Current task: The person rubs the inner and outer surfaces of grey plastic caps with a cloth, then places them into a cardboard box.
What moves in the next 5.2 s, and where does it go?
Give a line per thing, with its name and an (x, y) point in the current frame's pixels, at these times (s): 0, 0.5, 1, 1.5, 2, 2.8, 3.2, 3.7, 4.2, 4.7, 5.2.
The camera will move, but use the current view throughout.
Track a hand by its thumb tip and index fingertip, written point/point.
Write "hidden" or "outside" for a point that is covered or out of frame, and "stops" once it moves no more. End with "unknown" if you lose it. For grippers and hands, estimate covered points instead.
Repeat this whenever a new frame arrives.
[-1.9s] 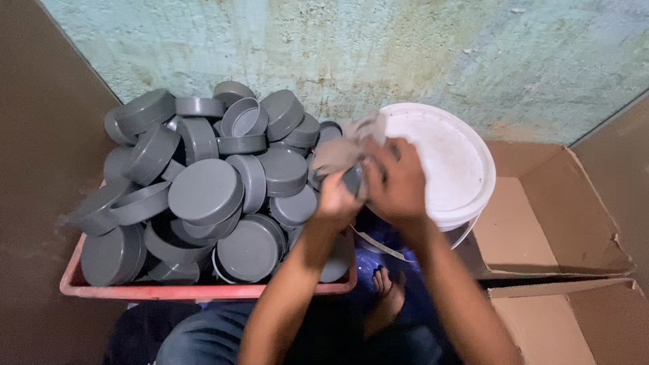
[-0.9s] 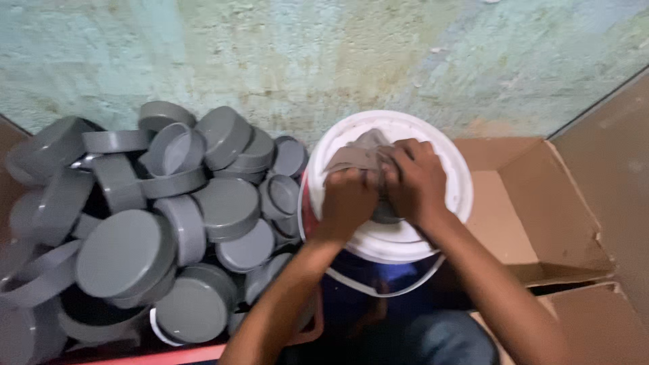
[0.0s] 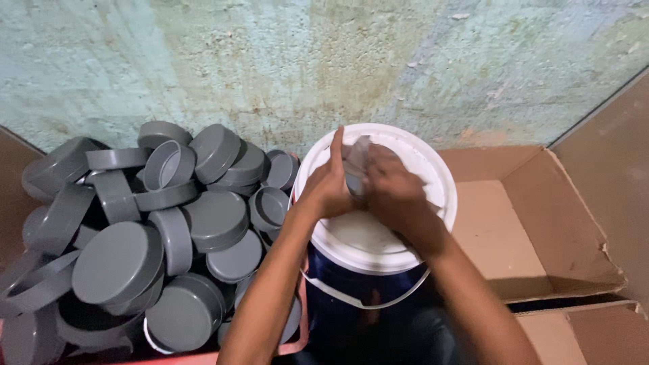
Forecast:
grey plastic cap: (365, 179) (361, 167) (360, 169) (367, 166) (372, 165) (360, 170) (364, 169) (375, 167) (367, 171) (369, 171) (363, 177)
grey-brown cloth: (362, 157) (385, 164) (372, 152) (358, 163) (367, 187) (377, 171) (371, 164) (364, 168) (385, 172) (386, 171) (375, 160)
left hand: (371, 190)/(340, 128) (372, 201)/(333, 116) (372, 198)/(331, 114) (368, 188)/(326, 119) (358, 182)/(323, 120) (375, 192)/(330, 118) (374, 195)/(330, 118) (368, 188)/(331, 121) (375, 206)/(341, 121) (372, 204)/(347, 128) (368, 208)/(348, 129)
right hand: (363, 176)/(365, 163) (378, 163)/(373, 147) (377, 175)/(368, 155) (364, 190)/(354, 176) (345, 188)/(336, 174) (356, 167)/(358, 142) (369, 192)/(374, 184) (354, 203)/(350, 191) (380, 149)/(375, 133) (376, 146)/(373, 133) (367, 186)/(372, 158)

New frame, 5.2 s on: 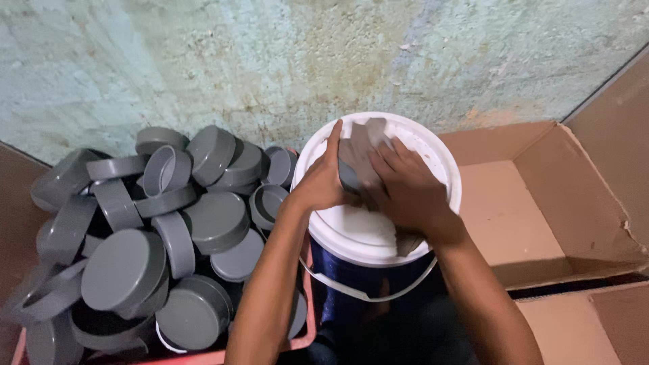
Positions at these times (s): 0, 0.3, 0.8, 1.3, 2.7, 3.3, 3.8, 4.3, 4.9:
grey plastic cap: (358, 170) (358, 173) (355, 168) (356, 169) (372, 160) (374, 161) (366, 166) (363, 169) (369, 173)
grey-brown cloth: (370, 152) (391, 186) (393, 185) (387, 176) (397, 173) (406, 173) (417, 172) (403, 161) (422, 175)
left hand: (365, 202)/(340, 122) (360, 202)/(334, 116) (329, 147)/(305, 117) (373, 200)/(327, 115) (365, 193)/(330, 122) (365, 193)/(329, 122) (367, 197)/(330, 124) (369, 200)/(330, 121) (371, 205)/(344, 132)
right hand: (364, 180)/(367, 150) (338, 173)/(337, 142) (334, 173)/(339, 144) (346, 147)/(349, 133) (351, 187)/(341, 174) (355, 181)/(341, 161) (334, 162)/(335, 154) (389, 162)/(391, 142) (383, 146)/(383, 139)

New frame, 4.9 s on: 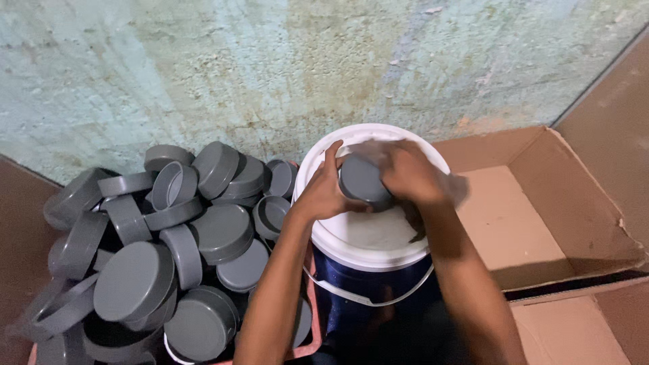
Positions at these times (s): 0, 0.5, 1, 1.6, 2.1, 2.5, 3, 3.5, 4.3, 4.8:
grey plastic cap: (365, 179) (368, 186) (369, 178) (354, 165) (354, 155) (355, 162) (362, 171) stops
grey-brown cloth: (416, 180) (424, 175) (421, 195) (405, 188) (387, 200) (401, 191) (409, 183) (398, 180) (399, 199) (398, 202)
left hand: (368, 210)/(341, 142) (374, 216)/(328, 128) (366, 208)/(337, 135) (351, 169)/(330, 138) (312, 152)/(319, 130) (366, 191)/(331, 133) (365, 203)/(331, 132) (365, 207)/(334, 135) stops
right hand: (378, 155)/(377, 148) (346, 168)/(338, 166) (385, 232)/(376, 228) (375, 192)/(388, 143) (388, 154)/(396, 171) (375, 174)/(390, 186) (413, 173)/(425, 169) (355, 178)/(355, 182) (375, 178)/(378, 180) (380, 181)/(379, 182)

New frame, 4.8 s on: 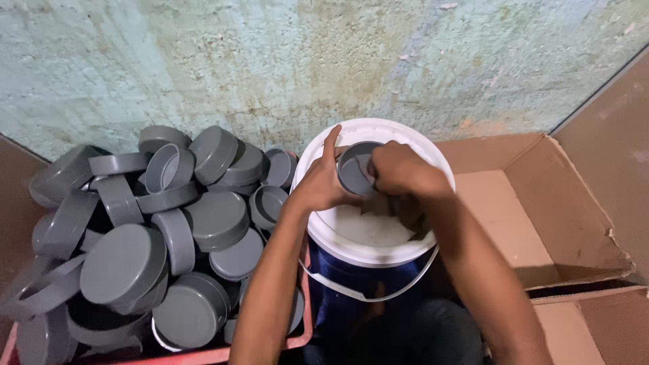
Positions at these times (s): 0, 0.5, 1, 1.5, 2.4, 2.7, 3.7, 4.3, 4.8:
grey plastic cap: (363, 169) (357, 172) (358, 171) (359, 170) (349, 148) (464, 144) (505, 200) (503, 192) (499, 182)
grey-brown cloth: (398, 201) (387, 195) (389, 192) (384, 202) (383, 198) (433, 240) stops
left hand: (370, 203)/(339, 126) (366, 198)/(343, 129) (356, 200)/(340, 133) (366, 204)/(341, 129) (370, 187)/(314, 119) (492, 193)/(442, 104) (522, 214)/(494, 175) (507, 205)/(493, 172) (502, 193)/(488, 167)
right hand: (380, 179)/(380, 179) (360, 158)/(353, 156) (357, 160)/(353, 159) (364, 180)/(367, 178) (406, 186)/(422, 144) (515, 174)/(530, 143) (535, 206)/(533, 201) (525, 198)/(526, 194) (513, 198)/(515, 193)

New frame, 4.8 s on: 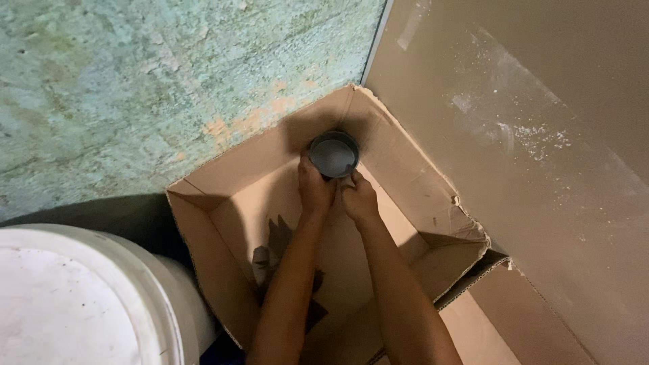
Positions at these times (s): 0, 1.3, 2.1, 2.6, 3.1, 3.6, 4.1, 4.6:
grey-brown cloth: (279, 266) (231, 231) outside outside stops
left hand: (334, 177)/(306, 149) (293, 257)/(252, 231) outside outside outside outside unknown
right hand: (343, 186)/(347, 171) (304, 219)/(287, 212) outside outside outside outside outside unknown

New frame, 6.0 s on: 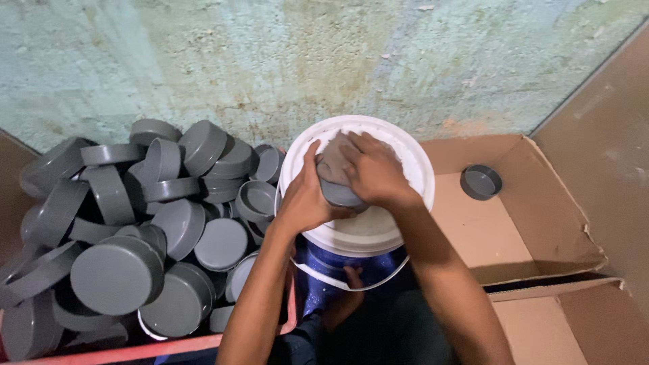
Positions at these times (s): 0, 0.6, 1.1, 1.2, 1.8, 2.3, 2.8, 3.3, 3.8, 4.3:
grey-brown cloth: (342, 160) (368, 155) (368, 163) (384, 167) (379, 164) (374, 160) (364, 165) (373, 170) (373, 176) (366, 164)
left hand: (357, 214)/(318, 140) (350, 210)/(323, 137) (347, 210)/(317, 132) (346, 212)/(318, 134) (348, 203)/(313, 131) (349, 209)/(320, 142) (347, 215)/(330, 158) (350, 214)/(333, 158) (353, 214)/(331, 160) (346, 197)/(329, 163)
right hand: (345, 167)/(339, 150) (361, 166)/(366, 150) (358, 173)/(359, 151) (342, 167)/(347, 150) (337, 170)/(337, 154) (348, 168)/(347, 147) (351, 180)/(351, 154) (348, 194)/(348, 174) (372, 192)/(368, 169) (329, 171)/(328, 160)

